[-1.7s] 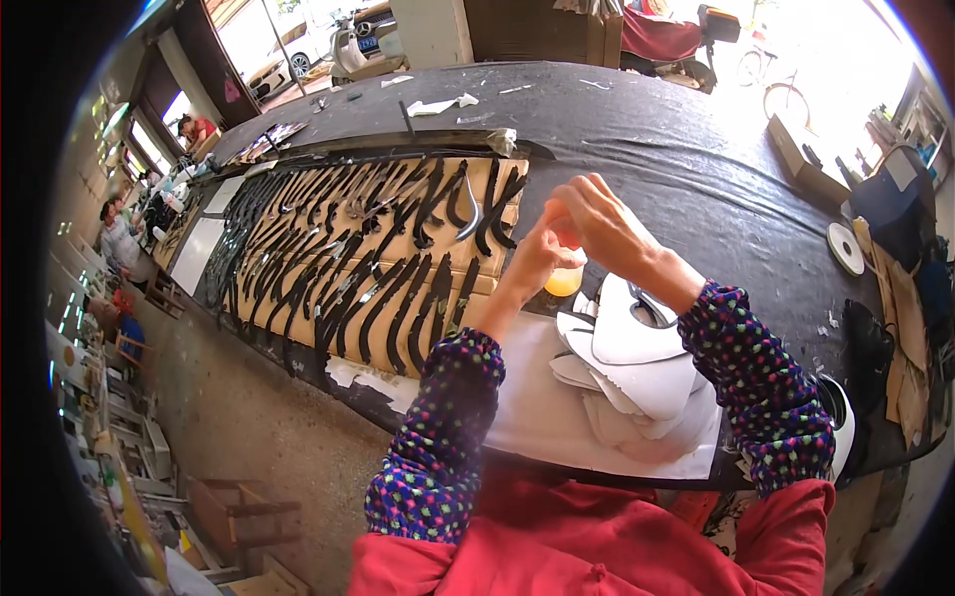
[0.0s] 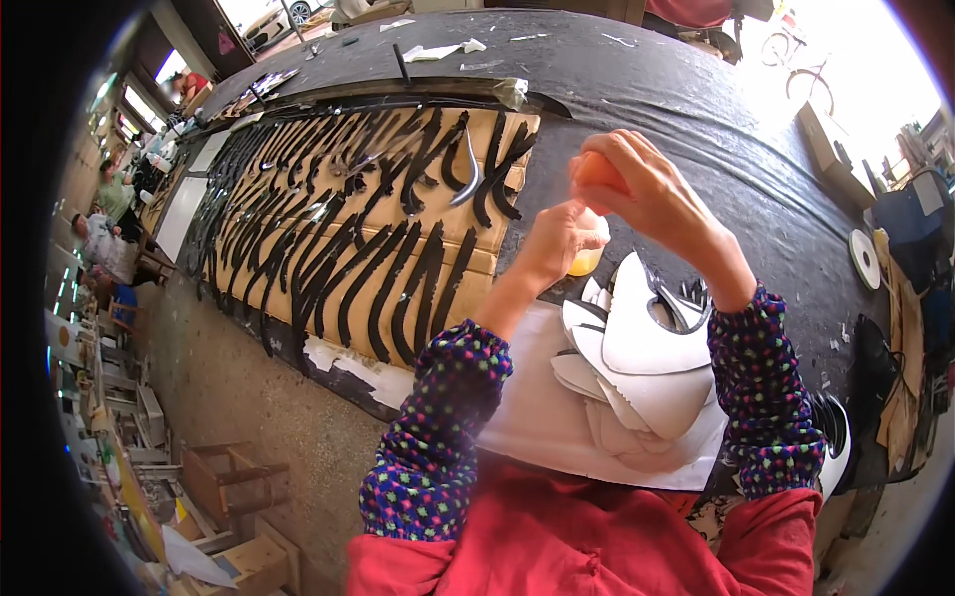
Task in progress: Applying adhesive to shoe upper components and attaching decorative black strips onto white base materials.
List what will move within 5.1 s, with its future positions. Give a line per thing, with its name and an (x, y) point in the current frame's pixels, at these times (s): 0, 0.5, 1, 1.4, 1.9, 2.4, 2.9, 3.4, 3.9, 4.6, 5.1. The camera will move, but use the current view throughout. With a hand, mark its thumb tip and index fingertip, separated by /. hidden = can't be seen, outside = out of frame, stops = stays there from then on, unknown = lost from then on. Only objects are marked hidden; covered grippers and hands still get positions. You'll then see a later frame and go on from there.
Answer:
crumpled orange wad: (597, 171) (684, 114) (646, 226) stops
glue squeeze bottle: (586, 247) (584, 238) (579, 228) (579, 228) (580, 227) (694, 363) (781, 465) (755, 479) (787, 412) (780, 381) (762, 370)
left hand: (603, 239)/(601, 211) (608, 231)/(598, 192) (640, 280)/(634, 251) (734, 319)/(721, 310) (605, 233)/(561, 190) (683, 336)/(683, 308) (680, 406)/(671, 321) (663, 444)/(667, 379) (628, 464)/(656, 420) (644, 441)/(662, 405) (603, 424)/(617, 397)
right hand: (594, 192)/(596, 160) (675, 89)/(680, 94) (643, 185)/(666, 166) (668, 209)/(672, 190) (624, 254)/(629, 235) (675, 444)/(725, 367) (797, 507)/(801, 455) (773, 526)/(777, 466) (813, 462)/(810, 396) (808, 420)/(792, 353) (782, 394)/(766, 346)

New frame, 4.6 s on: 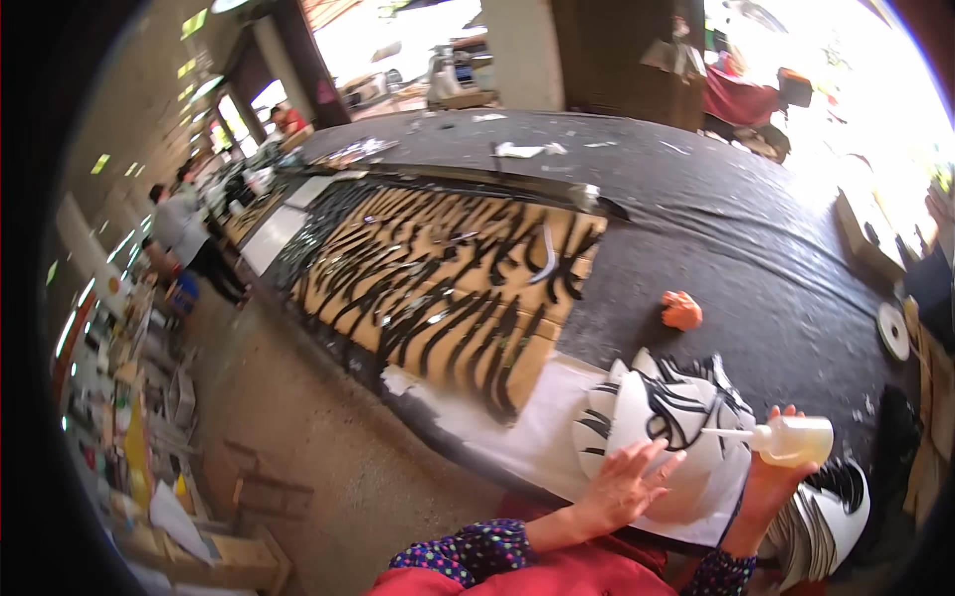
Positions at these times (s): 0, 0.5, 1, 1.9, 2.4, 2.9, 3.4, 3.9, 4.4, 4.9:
glue squeeze bottle: (792, 441) (780, 438) (775, 443) (770, 448) (771, 442) (763, 437) (765, 437) (805, 444) (830, 458) (797, 458)
left hand: (663, 490)/(680, 455) (625, 452)/(638, 427) unknown
right hand: (815, 468)/(803, 413) (796, 455)/(783, 414) (796, 461)/(782, 422) (786, 470)/(784, 426) (792, 465)/(781, 419) (789, 462)/(778, 414) (789, 462)/(780, 415) (817, 469)/(820, 415) (844, 482)/(850, 414) (817, 471)/(820, 424)

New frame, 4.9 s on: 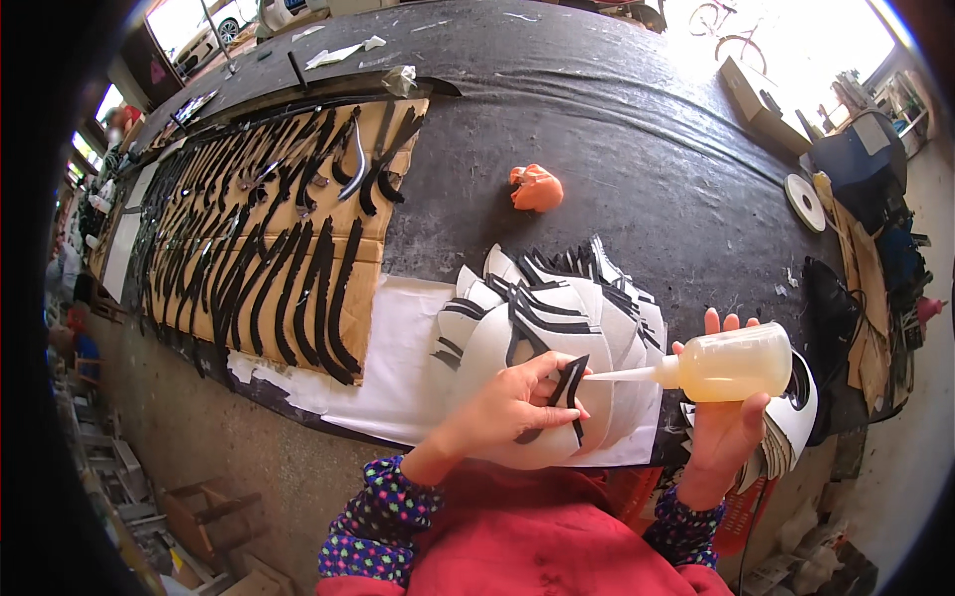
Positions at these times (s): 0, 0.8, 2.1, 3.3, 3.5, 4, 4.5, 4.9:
glue squeeze bottle: (731, 365) (725, 379) (741, 408) (737, 416) (733, 426) (718, 438) (720, 443) (709, 446)
right hand: (769, 397)/(755, 321) (750, 414)/(748, 343) (744, 435)/(772, 366) (743, 454)/(769, 373) (732, 465)/(768, 378) (721, 479)/(757, 393) (720, 476)/(759, 401) (695, 507)/(757, 401)

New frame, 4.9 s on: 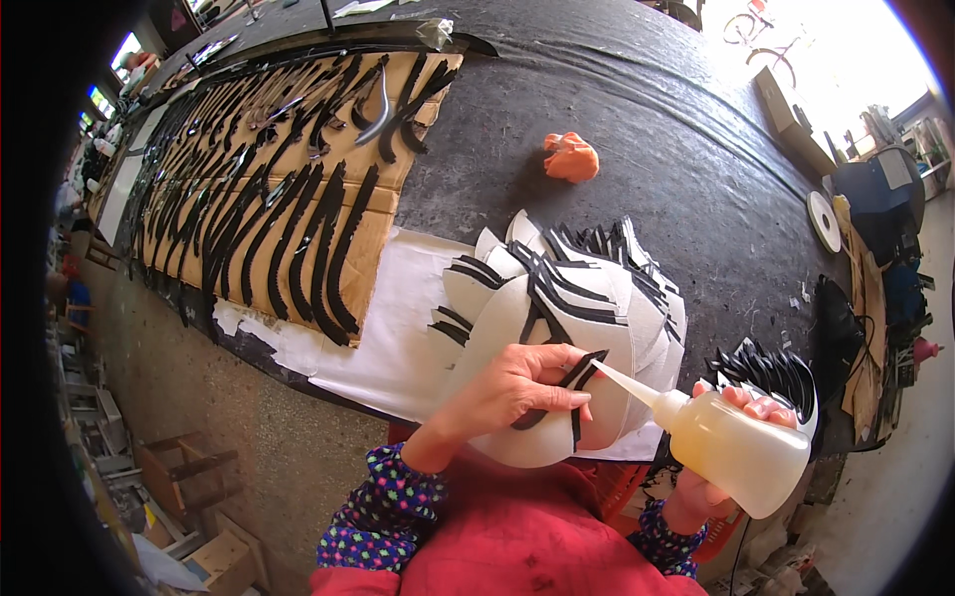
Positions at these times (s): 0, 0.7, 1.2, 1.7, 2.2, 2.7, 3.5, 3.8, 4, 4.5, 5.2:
glue squeeze bottle: (736, 450) (738, 445) (728, 448) (726, 446) (732, 437) (736, 447) (739, 449) (723, 455) (734, 450) (762, 421) (738, 378)
white shoe upper with black trim: (522, 381) (523, 382) (522, 382) (521, 382) (521, 383) (521, 382) (522, 383) (523, 384) (524, 384) (521, 404) (553, 24)
left hand: (588, 397)/(603, 370) (589, 397)/(603, 373) (586, 400)/(601, 375) (583, 397)/(597, 378) (584, 397)/(595, 379) (579, 398)/(591, 379) (582, 397)/(596, 378) (584, 398)/(596, 376) (585, 399)/(600, 375) (559, 395)/(573, 378) outside
right hand: (717, 513)/(784, 407) (730, 502)/(778, 405) (717, 509)/(774, 404) (714, 509)/(768, 400) (726, 498)/(776, 399) (734, 497)/(777, 403) (726, 510)/(779, 409) (725, 525)/(771, 412) (720, 521)/(778, 412) (757, 458)/(796, 389) (753, 397)/(750, 356)

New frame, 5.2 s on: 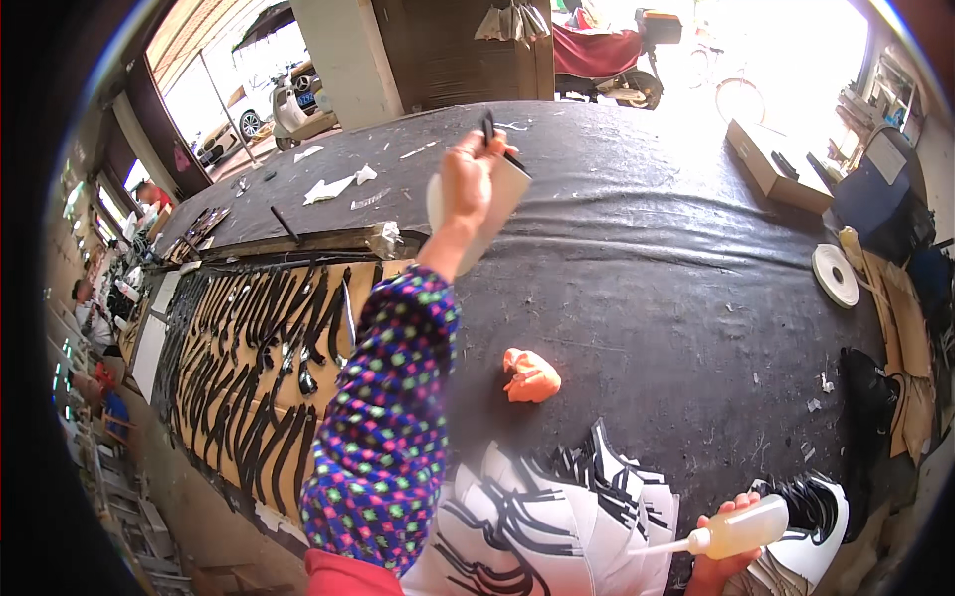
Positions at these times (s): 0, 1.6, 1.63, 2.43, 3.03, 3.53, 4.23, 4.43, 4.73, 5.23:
glue squeeze bottle: (742, 527) (743, 516) (742, 516) (751, 540) outside outside (757, 571) (751, 585) outside outside
white shoe upper with black trim: (485, 209) (636, 269) stops
white shoe upper with black trim: (515, 559) (539, 570) (538, 573) (599, 561) outside outside outside outside outside outside
left hand: (501, 144)/(504, 143) (592, 545)/(549, 511) (588, 557)/(544, 520) (595, 553)/(587, 522) outside/(568, 576) outside/(573, 588) outside/(584, 586) outside/(582, 588) outside/(573, 592) outside
right hand: (755, 545)/(757, 499) (769, 539)/(751, 482) (770, 538)/(751, 483) (764, 555)/(760, 491) outside/(774, 568) outside/(764, 586) outside/(781, 530) outside/(777, 544) outside/(772, 582) outside

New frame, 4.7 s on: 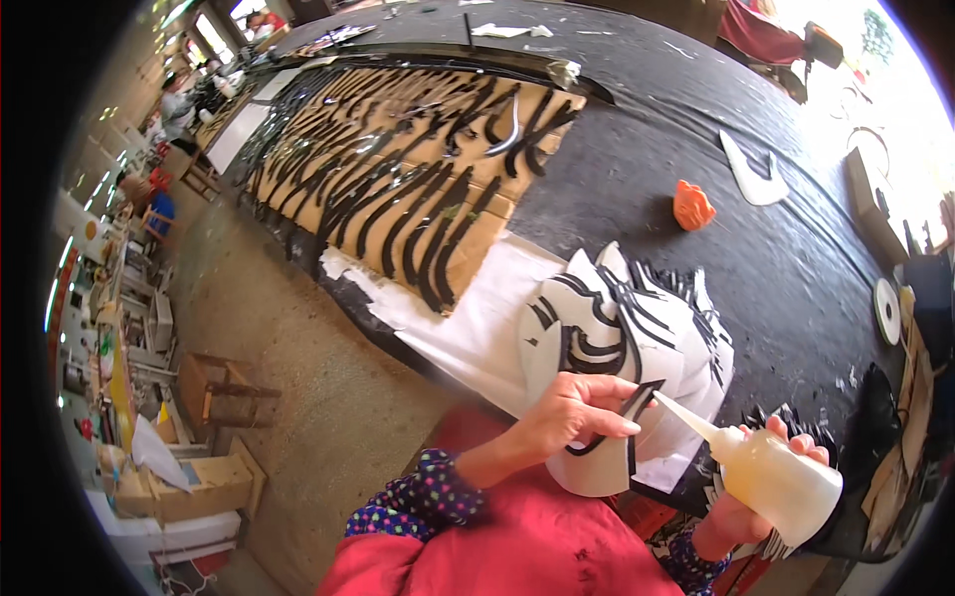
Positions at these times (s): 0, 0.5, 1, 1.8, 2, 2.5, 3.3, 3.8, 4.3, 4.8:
glue squeeze bottle: (777, 483) (765, 494) (765, 497) (762, 490) (760, 494) (755, 494) (763, 503) (766, 497) (769, 490) (762, 499)
right hand: (792, 508)/(816, 446) (780, 510)/(805, 465) (771, 522)/(801, 471) (766, 516)/(800, 466) (761, 523)/(798, 468) (758, 527)/(791, 471) (748, 545)/(803, 481) (754, 532)/(800, 472) (766, 519)/(805, 468) (757, 530)/(796, 475)

